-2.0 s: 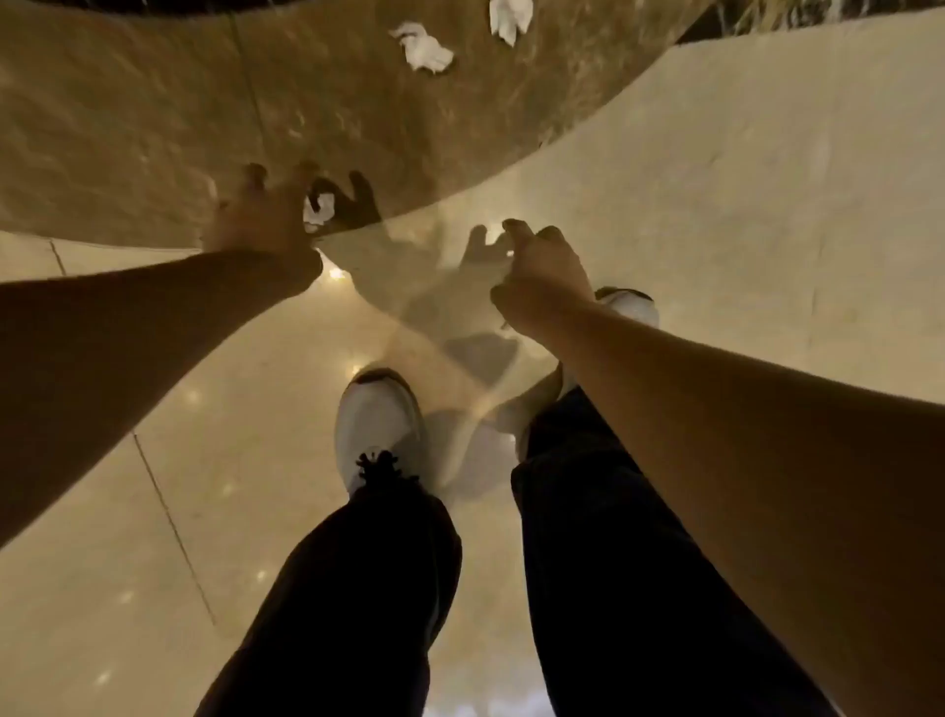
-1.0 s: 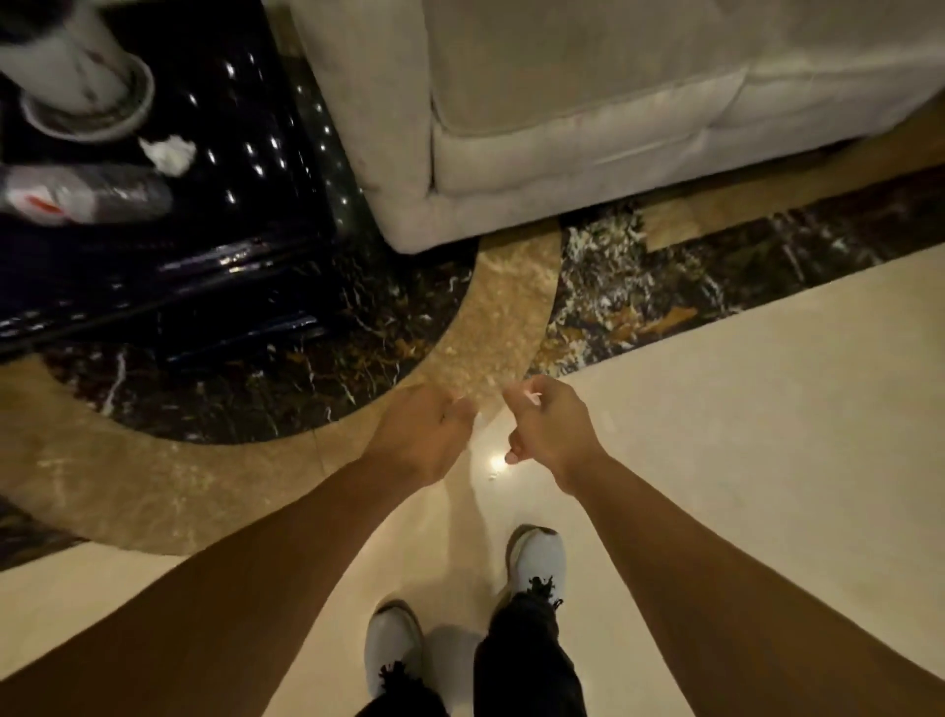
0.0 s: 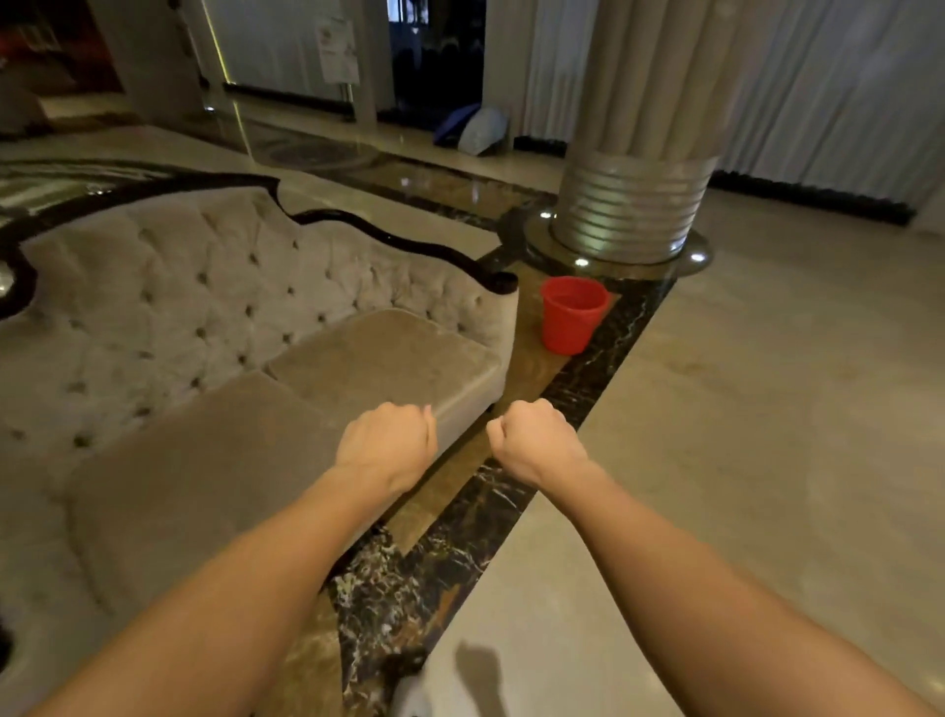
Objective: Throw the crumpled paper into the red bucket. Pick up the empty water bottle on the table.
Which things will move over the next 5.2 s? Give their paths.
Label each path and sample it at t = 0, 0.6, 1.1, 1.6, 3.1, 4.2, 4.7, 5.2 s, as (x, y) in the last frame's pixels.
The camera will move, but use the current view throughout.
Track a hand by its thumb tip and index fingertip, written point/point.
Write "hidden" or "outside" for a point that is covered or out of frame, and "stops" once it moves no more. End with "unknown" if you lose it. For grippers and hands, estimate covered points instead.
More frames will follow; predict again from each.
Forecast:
left hand: (431, 404)/(412, 442) (583, 238)/(566, 256) (611, 210)/(611, 215) (592, 207)/(589, 210) (572, 293)/(571, 293) (555, 199)/(557, 197) (527, 192)/(533, 189) (585, 304)/(594, 294)
right hand: (495, 417)/(508, 447) (615, 240)/(620, 256) (652, 202)/(658, 207) (634, 192)/(640, 197) (587, 283)/(587, 285) (568, 199)/(567, 203) (516, 177)/(519, 180) (528, 276)/(526, 282)

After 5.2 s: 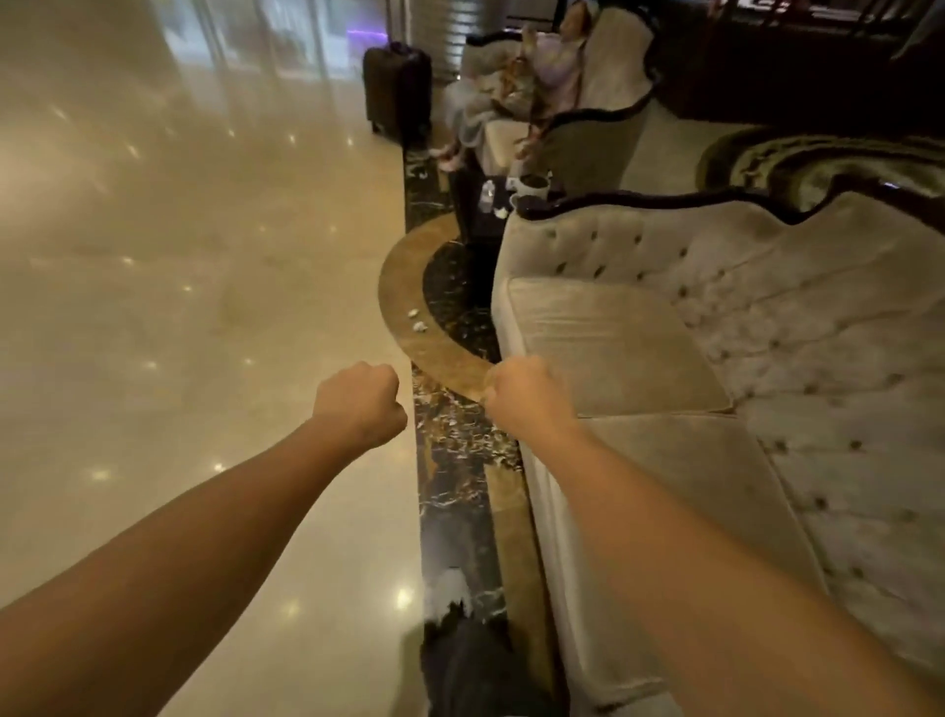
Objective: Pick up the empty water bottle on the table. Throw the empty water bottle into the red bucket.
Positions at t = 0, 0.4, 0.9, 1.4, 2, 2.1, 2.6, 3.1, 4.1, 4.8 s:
empty clear plastic water bottle: (487, 197) (487, 197) (487, 197) (487, 197) (487, 197) (487, 197) (486, 180) (455, 118) (376, 153) (373, 548)
left hand: (387, 407)/(376, 405) (375, 280)/(371, 280) (390, 183)/(385, 184) (451, 160)/(447, 153) (499, 198)/(479, 205) (500, 199)/(482, 207) (476, 186)/(481, 188) (439, 134)/(459, 131) (360, 170)/(375, 182) (333, 513)/(363, 593)
right hand: (499, 388)/(499, 394) (461, 249)/(464, 255) (425, 162)/(429, 165) (485, 155)/(489, 159) (493, 211)/(505, 206) (491, 215)/(500, 212) (486, 194)/(483, 189) (455, 142)/(443, 139) (323, 170)/(313, 182) (222, 617)/(207, 603)

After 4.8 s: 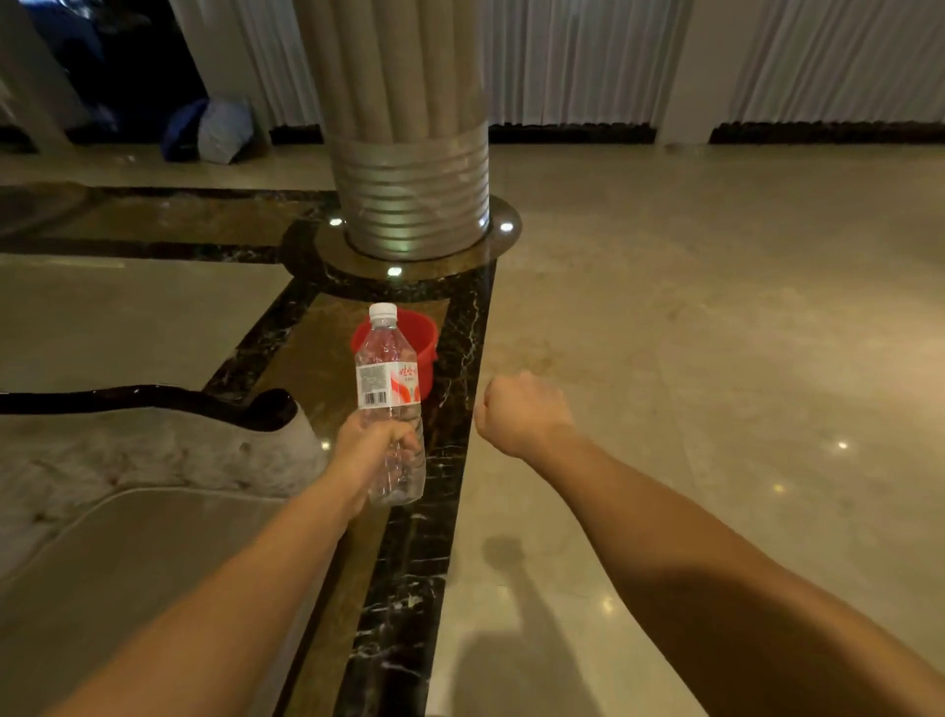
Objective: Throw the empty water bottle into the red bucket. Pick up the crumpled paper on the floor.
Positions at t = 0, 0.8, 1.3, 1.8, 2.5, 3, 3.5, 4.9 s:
empty clear plastic water bottle: (390, 405) (374, 226) (380, 232) (383, 306) (396, 378) (404, 373) (404, 373) hidden
crumpled white tissue: hidden hidden hidden (412, 307) (416, 381) hidden hidden hidden
left hand: (417, 450)/(411, 418) (388, 240)/(385, 239) (396, 230)/(389, 243) (392, 301)/(387, 315) (408, 377)/(402, 385) (377, 329)/(370, 336) (377, 248)/(367, 256) outside
right hand: (479, 399)/(492, 414) (435, 226)/(443, 225) (414, 220)/(421, 220) (403, 302)/(404, 306) (415, 377)/(414, 377) (401, 328)/(397, 332) (386, 227)/(385, 227) outside

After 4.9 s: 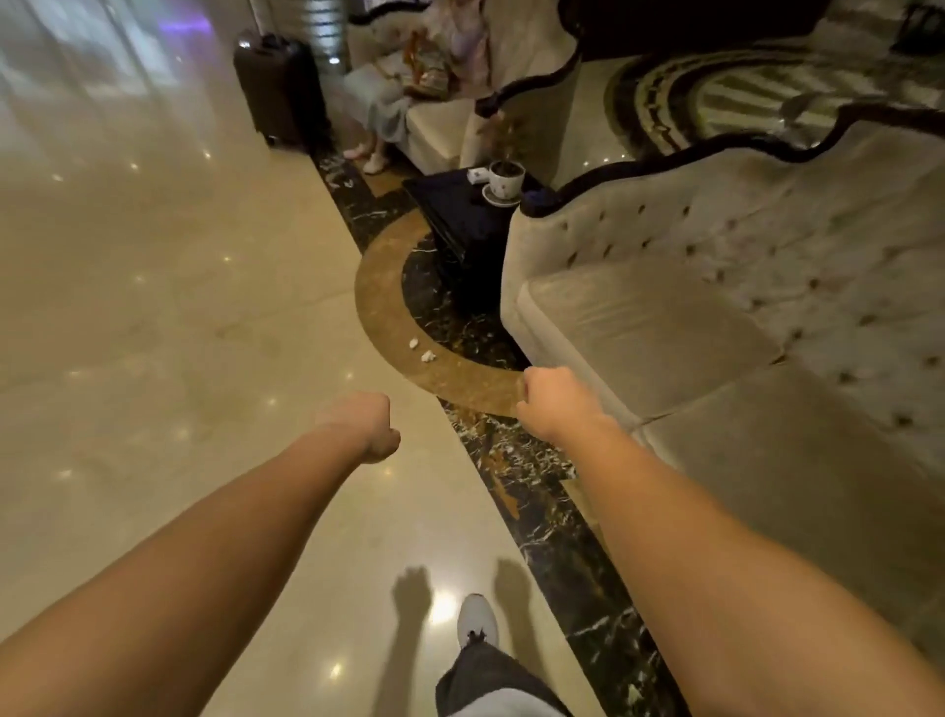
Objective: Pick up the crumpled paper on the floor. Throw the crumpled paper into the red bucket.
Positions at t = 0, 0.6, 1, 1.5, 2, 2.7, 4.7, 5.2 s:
left hand: (394, 428)/(374, 420) (340, 274)/(330, 276) (369, 277)/(365, 279) (398, 341)/(405, 334) (419, 346)/(420, 348) (360, 235)/(353, 238) unknown
right hand: (527, 398)/(529, 398) (420, 261)/(424, 262) (417, 279)/(428, 282) (420, 344)/(428, 342) (422, 357)/(423, 356) (384, 252)/(384, 261) unknown

